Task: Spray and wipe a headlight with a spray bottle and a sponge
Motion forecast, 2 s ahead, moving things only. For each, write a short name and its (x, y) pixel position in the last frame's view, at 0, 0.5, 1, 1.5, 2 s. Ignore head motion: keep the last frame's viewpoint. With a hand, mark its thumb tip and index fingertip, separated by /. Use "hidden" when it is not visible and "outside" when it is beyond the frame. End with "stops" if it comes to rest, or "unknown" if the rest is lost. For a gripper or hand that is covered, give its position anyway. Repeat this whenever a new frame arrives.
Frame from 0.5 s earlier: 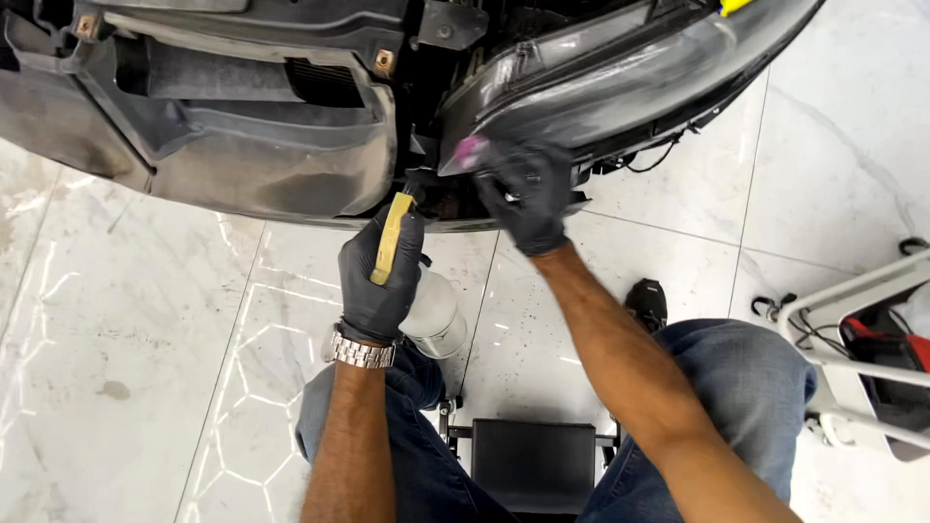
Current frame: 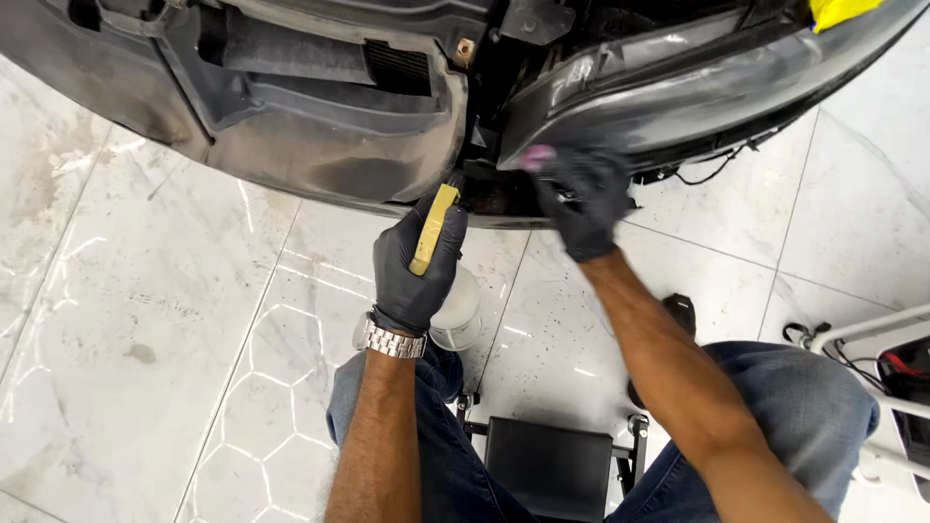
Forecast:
small purple sponge: (539, 157) (531, 162) (494, 171) (556, 163) (488, 155)
right hand: (542, 168)/(549, 167) (542, 180)/(537, 169) (513, 176)/(515, 167) (551, 178)/(542, 167) (505, 172)/(504, 161)

